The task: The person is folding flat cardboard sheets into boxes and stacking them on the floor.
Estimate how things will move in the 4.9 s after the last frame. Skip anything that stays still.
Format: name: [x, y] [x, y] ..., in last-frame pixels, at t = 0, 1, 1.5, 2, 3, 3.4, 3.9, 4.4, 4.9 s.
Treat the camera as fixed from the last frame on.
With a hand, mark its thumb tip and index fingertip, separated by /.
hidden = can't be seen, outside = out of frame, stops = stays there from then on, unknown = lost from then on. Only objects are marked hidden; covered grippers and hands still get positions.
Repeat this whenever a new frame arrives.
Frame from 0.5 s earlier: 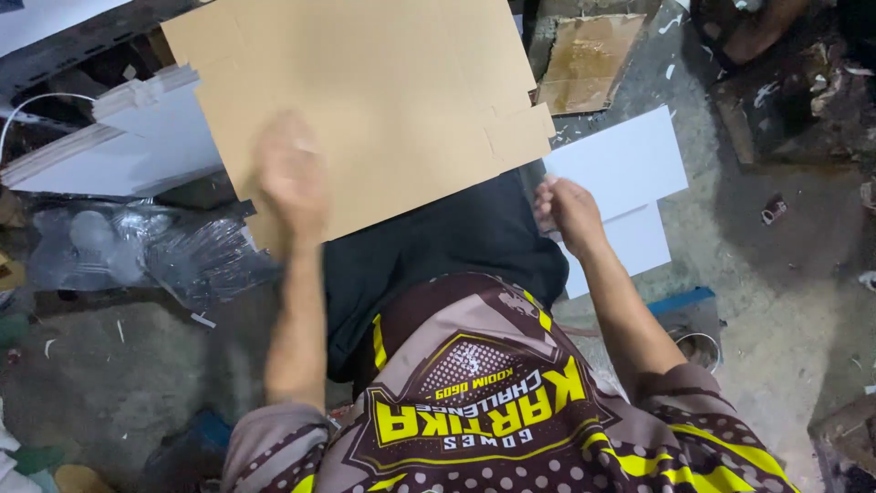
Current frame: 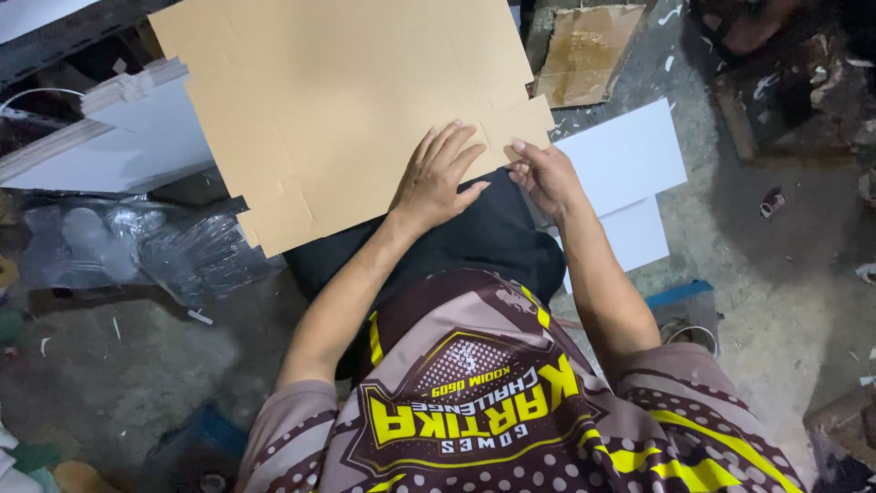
left hand: [485, 183]/[482, 147] [491, 163]/[492, 141] [494, 159]/[498, 151] [497, 152]/[493, 151] [220, 253]/[220, 246] [289, 294]/[282, 289] [242, 236]/[273, 235] [280, 222]/[287, 231] [278, 224]/[291, 233]
right hand: [515, 147]/[515, 147] [511, 146]/[512, 146] [511, 145]/[512, 145] [509, 143]/[513, 143] [483, 118]/[475, 106] [371, 227]/[352, 212] [347, 218]/[334, 212] [324, 238]/[305, 213] [315, 237]/[297, 214]

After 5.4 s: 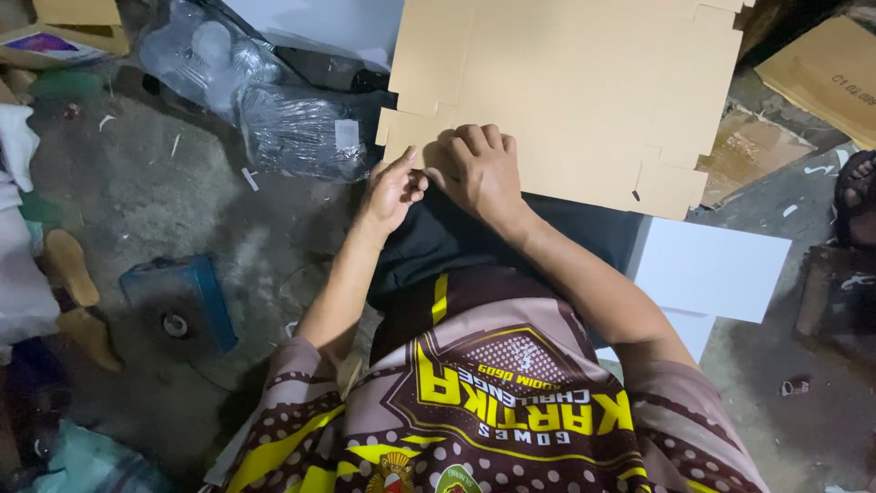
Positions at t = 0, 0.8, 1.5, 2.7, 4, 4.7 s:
flat brown die-cut cardboard sheet: [563, 82] [563, 82] [563, 82] [569, 78] [559, 94] [583, 60]
left hand: [416, 150]/[419, 166] [417, 151]/[416, 171] [418, 153]/[418, 170] [453, 163]/[448, 128] [480, 227]/[504, 174] [509, 149]/[478, 115]
right hand: [433, 173]/[445, 147] [449, 160]/[454, 154] [458, 155]/[456, 149] [550, 214]/[561, 180] [563, 244]/[573, 189] [601, 162]/[599, 129]

